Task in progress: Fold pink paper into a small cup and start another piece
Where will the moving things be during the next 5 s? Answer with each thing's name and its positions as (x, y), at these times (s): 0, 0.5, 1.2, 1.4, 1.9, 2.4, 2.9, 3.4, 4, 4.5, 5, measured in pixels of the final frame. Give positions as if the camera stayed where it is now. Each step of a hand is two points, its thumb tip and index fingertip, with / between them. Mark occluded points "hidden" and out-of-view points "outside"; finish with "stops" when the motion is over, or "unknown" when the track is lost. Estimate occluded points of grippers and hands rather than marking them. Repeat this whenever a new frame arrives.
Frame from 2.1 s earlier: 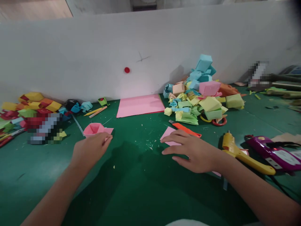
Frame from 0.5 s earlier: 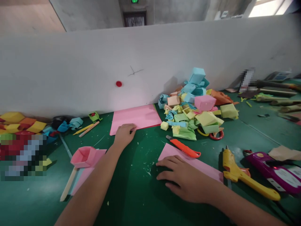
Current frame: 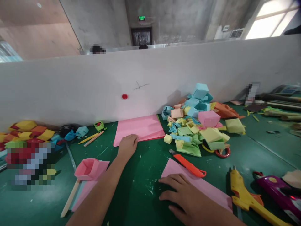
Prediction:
pink paper sheet: (139, 129) (139, 129) (146, 190) (151, 198) (150, 212) (150, 208) (149, 206) (148, 213) (154, 217) (156, 213) (156, 212)
left hand: (140, 140)/(139, 135) (138, 138)/(136, 133) (152, 201)/(158, 194) (152, 205)/(160, 200) (152, 225)/(156, 225) (116, 220)/(133, 212) (99, 195)/(111, 191) (110, 187)/(113, 185) (130, 195)/(134, 183) (132, 200)/(138, 193) (137, 206)/(142, 186)
right hand: (174, 209)/(160, 202) (175, 209)/(160, 204) (181, 195)/(169, 197) (182, 200)/(169, 198) (187, 198)/(169, 192) (192, 197)/(191, 207) (190, 213)/(187, 222) outside outside outside outside

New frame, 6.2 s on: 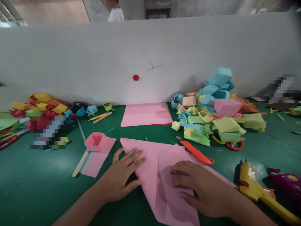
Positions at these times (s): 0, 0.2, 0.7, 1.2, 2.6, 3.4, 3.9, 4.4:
pink paper sheet: (161, 180) (162, 178) (162, 176) (160, 174) (159, 173) stops
left hand: (141, 182)/(147, 160) (142, 182)/(148, 160) (148, 177)/(151, 158) (151, 175)/(153, 155) unknown
right hand: (184, 196)/(175, 192) (182, 191)/(174, 185) (182, 184)/(175, 182) (165, 186)/(156, 164) (166, 180)/(157, 157) (164, 182)/(157, 158) (165, 181)/(157, 158) (165, 178)/(157, 158)

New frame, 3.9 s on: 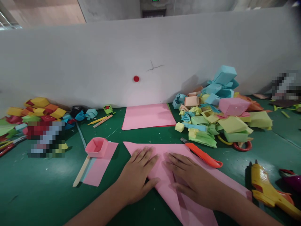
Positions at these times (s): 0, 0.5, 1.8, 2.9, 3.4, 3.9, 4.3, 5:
left hand: (160, 180)/(160, 157) (150, 169)/(146, 147) (130, 160)/(129, 146) (129, 159)/(131, 151) (127, 158)/(129, 151) (125, 159)/(130, 153) (121, 160)/(130, 155) (121, 162)/(130, 153)
right hand: (173, 188)/(163, 162) (173, 185)/(163, 163) (174, 185)/(163, 161) (174, 184)/(164, 161) (174, 184)/(163, 161) (171, 181)/(163, 165) (152, 165)/(154, 166) (151, 173)/(139, 169)

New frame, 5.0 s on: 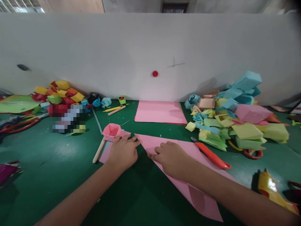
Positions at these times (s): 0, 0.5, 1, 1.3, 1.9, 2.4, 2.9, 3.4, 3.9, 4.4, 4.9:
pink paper sheet: (178, 173) (177, 170) (176, 174) (177, 174) (178, 171) (170, 163) (171, 151) (168, 158) (168, 167) (171, 161) (172, 157)
left hand: (134, 148)/(141, 142) (134, 147)/(141, 141) (133, 147)/(141, 141) (134, 147)/(141, 142) (137, 148)/(139, 144) (135, 153)/(143, 144) (138, 152)/(140, 153) (142, 169)/(149, 180) (143, 153)/(148, 160) (135, 166)/(149, 164) (145, 160)/(143, 169)
right hand: (161, 161)/(150, 156) (184, 196)/(170, 183) (188, 214)/(171, 185) (187, 213)/(177, 194) (202, 213)/(187, 199) (201, 192)/(192, 169) (203, 168)/(192, 153) (198, 162)/(190, 165) (202, 174)/(186, 166) (203, 175)/(188, 172) (204, 167)/(219, 182)

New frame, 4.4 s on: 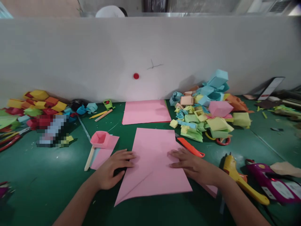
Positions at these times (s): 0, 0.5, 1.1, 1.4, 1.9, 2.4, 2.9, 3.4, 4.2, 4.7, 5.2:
pink paper sheet: (154, 161) (155, 158) (160, 155) (159, 154) (158, 152) (155, 151) stops
left hand: (123, 170)/(136, 166) (132, 164)/(131, 171) (146, 168)/(156, 158) (150, 171)/(155, 157) (150, 173)/(157, 160) (151, 175)/(151, 160) (151, 174)/(152, 157) (146, 168)/(150, 159) stops
right hand: (179, 169)/(168, 168) (180, 162)/(192, 172) (182, 162)/(177, 146) (182, 162)/(175, 155) (154, 162)/(150, 149) (137, 155)/(135, 143) (136, 154)/(135, 140) stops

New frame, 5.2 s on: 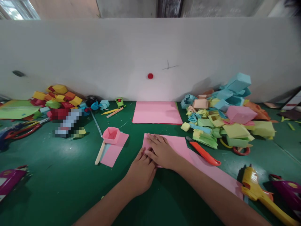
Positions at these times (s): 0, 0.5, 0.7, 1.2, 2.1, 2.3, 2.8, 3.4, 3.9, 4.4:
left hand: (156, 167)/(160, 160) (157, 167)/(160, 158) (156, 167)/(161, 158) (157, 167)/(161, 159) (157, 166)/(160, 159) (157, 167)/(160, 159) (157, 167)/(160, 159) (164, 177)/(161, 158) (160, 177)/(165, 158) (165, 182)/(162, 154)
right hand: (146, 151)/(145, 138) (146, 151)/(145, 138) (146, 151)/(145, 138) (146, 150)/(145, 138) (147, 150)/(145, 137) (147, 150)/(145, 137) (147, 150)/(145, 137) (147, 150)/(145, 137) (138, 176)/(139, 150) (167, 189)/(165, 163)

